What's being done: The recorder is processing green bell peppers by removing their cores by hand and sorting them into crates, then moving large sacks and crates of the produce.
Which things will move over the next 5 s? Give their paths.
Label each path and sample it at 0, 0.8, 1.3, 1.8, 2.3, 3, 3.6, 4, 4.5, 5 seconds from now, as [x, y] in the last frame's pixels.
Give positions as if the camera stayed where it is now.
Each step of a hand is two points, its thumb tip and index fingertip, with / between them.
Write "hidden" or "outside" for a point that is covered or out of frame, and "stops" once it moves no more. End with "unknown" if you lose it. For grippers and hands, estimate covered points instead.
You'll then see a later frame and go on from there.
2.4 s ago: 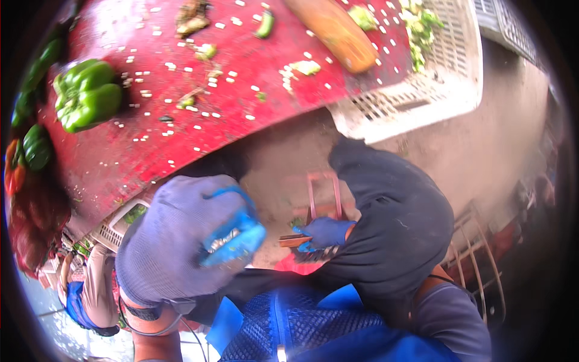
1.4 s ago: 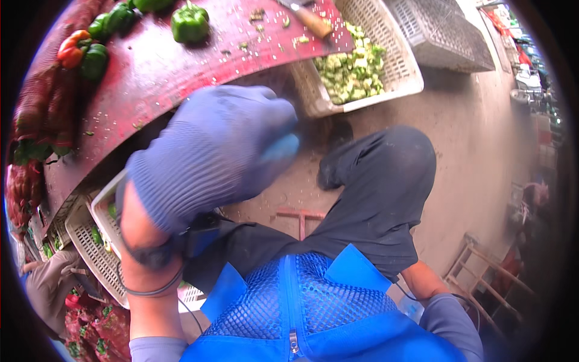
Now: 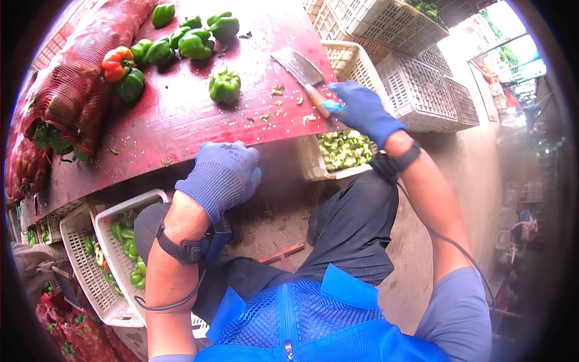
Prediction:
cleaver with wooden handle: [303, 77] [288, 87] [354, 113] [303, 72] [308, 86] stops
green bell pepper: [224, 87] [224, 87] [225, 83] [225, 93] [237, 146] [263, 147] [260, 150] [257, 152] [254, 155] [289, 84]
left hand: [253, 172]/[243, 165] [248, 159]/[235, 152] [229, 92]/[214, 71] [234, 98]/[220, 86] [250, 144]/[234, 136] [264, 138]/[268, 139] [264, 139]/[275, 134] [245, 142]/[259, 133] [239, 137]/[268, 129] [279, 108]/[290, 118]
right hand: [326, 104]/[333, 88] [302, 93]/[298, 98] [355, 117]/[352, 122] [312, 100]/[318, 89] [239, 134]/[241, 124] [272, 128]/[265, 115] [267, 140]/[272, 130] [250, 148]/[253, 135] [260, 157]/[249, 129] [299, 79]/[301, 60]

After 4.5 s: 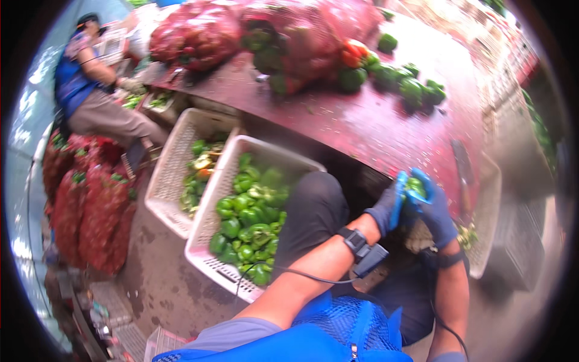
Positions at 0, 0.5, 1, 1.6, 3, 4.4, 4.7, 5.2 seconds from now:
green bell pepper: [414, 188] [450, 164] [452, 160] stops
left hand: [403, 173]/[421, 183] [438, 174]/[438, 185] [416, 193]/[411, 196] outside outside [134, 331]/[139, 333] [112, 283]/[114, 288] [95, 197]/[97, 200]
right hand: [410, 195]/[414, 173] [452, 165]/[460, 153] [477, 174]/[478, 162] [477, 255]/[472, 249] [408, 234]/[420, 226] [159, 197]/[168, 207] [172, 212]/[177, 225] [148, 172]/[149, 184]

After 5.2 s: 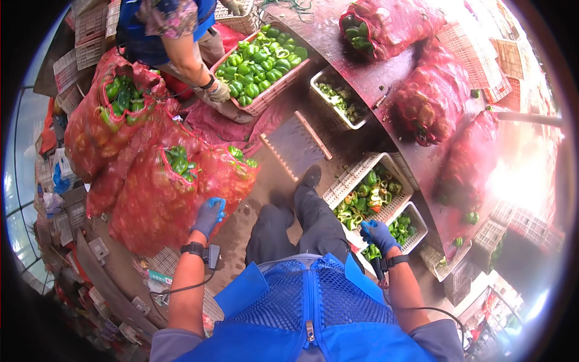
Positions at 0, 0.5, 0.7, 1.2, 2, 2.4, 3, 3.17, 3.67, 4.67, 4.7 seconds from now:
pink crate of cored green peppers: [261, 67] [261, 67] [261, 67] [261, 67] [260, 77] [262, 74] [257, 72] [257, 74] [255, 87] [259, 79] [257, 81]
left hand: [221, 201]/[223, 202] [242, 167]/[241, 171] [241, 153]/[239, 158] [230, 168]/[230, 174] [228, 115]/[228, 113] [234, 116]/[234, 115] [218, 135]/[217, 133] [212, 132]/[213, 130] [207, 107]/[213, 108] [195, 102]/[201, 104] [193, 105]/[199, 106]
right hand: [362, 222]/[363, 231] [361, 176]/[364, 186] [343, 174]/[348, 181] [320, 157]/[325, 161] [301, 117]/[303, 120] [298, 104]/[301, 108] [297, 56]/[305, 52] [290, 50]/[296, 52] [290, 46]/[294, 55] [297, 59]/[299, 67] [296, 60]/[299, 67]

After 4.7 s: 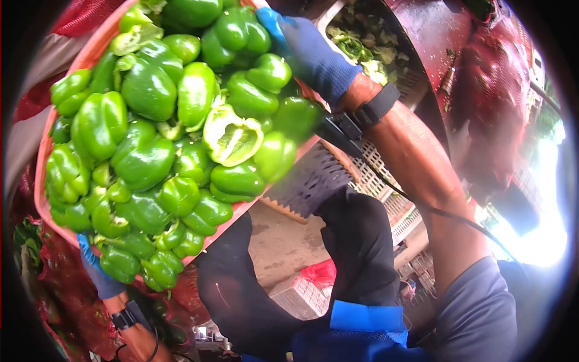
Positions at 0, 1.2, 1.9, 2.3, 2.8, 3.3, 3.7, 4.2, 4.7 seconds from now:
pink crate of cored green peppers: [172, 136] [456, 341] [432, 336] [406, 342] [394, 322] [400, 311] [406, 311] [417, 307] [430, 287]
left hand: [82, 236]/[89, 219] outside outside outside [430, 337]/[423, 326] [427, 296]/[422, 289] [422, 280]/[419, 279] [419, 282]/[417, 281] [428, 266]/[426, 263]
right hand: [263, 20]/[261, 31] [457, 263]/[442, 258] [438, 290]/[422, 286] [409, 308]/[395, 306] [382, 321]/[377, 318] [381, 317]/[377, 314] [371, 318]/[370, 315] [381, 307]/[381, 304] [404, 287]/[404, 284]

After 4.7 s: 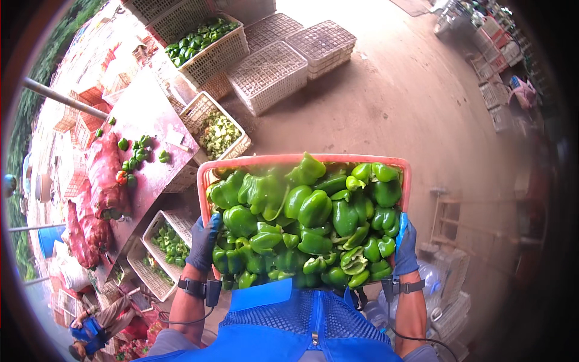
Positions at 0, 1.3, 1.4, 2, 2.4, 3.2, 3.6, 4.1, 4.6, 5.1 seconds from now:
pink crate of cored green peppers: [304, 222] [234, 42] [228, 40] [188, 16] [185, 18] [212, 23] [211, 24] [198, 25] [195, 19] [189, 16]
left hand: [217, 215]/[219, 214] [176, 99]/[180, 102] [174, 97]/[177, 101] [151, 63]/[155, 67] [158, 51]/[162, 55] [173, 27]/[172, 36] [170, 25]/[169, 34] [170, 29]/[169, 43] [165, 42]/[164, 56] [133, 77]/[138, 83]
right hand: [402, 216]/[391, 214] [313, 34]/[306, 40] [306, 30]/[300, 37] outside/[254, 3] outside outside outside outside outside outside/[264, 1]

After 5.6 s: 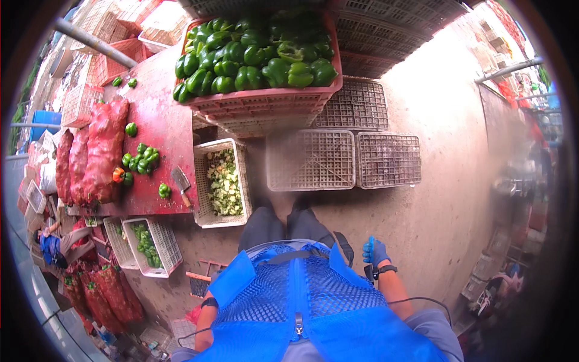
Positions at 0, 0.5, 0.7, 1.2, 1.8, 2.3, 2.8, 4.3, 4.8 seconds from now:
left hand: [229, 268]/[227, 264] [228, 271]/[232, 273] [242, 299]/[247, 303] [268, 309]/[271, 311] [232, 320]/[234, 324] [217, 320]/[220, 321] [206, 317]/[209, 320] unknown
right hand: [371, 235]/[366, 244] [349, 209]/[352, 220] [317, 223]/[325, 231] [299, 253]/[312, 249] [265, 275]/[270, 276] [243, 291]/[247, 291] [236, 277]/[240, 276] [191, 253]/[194, 251] [191, 246]/[194, 239]

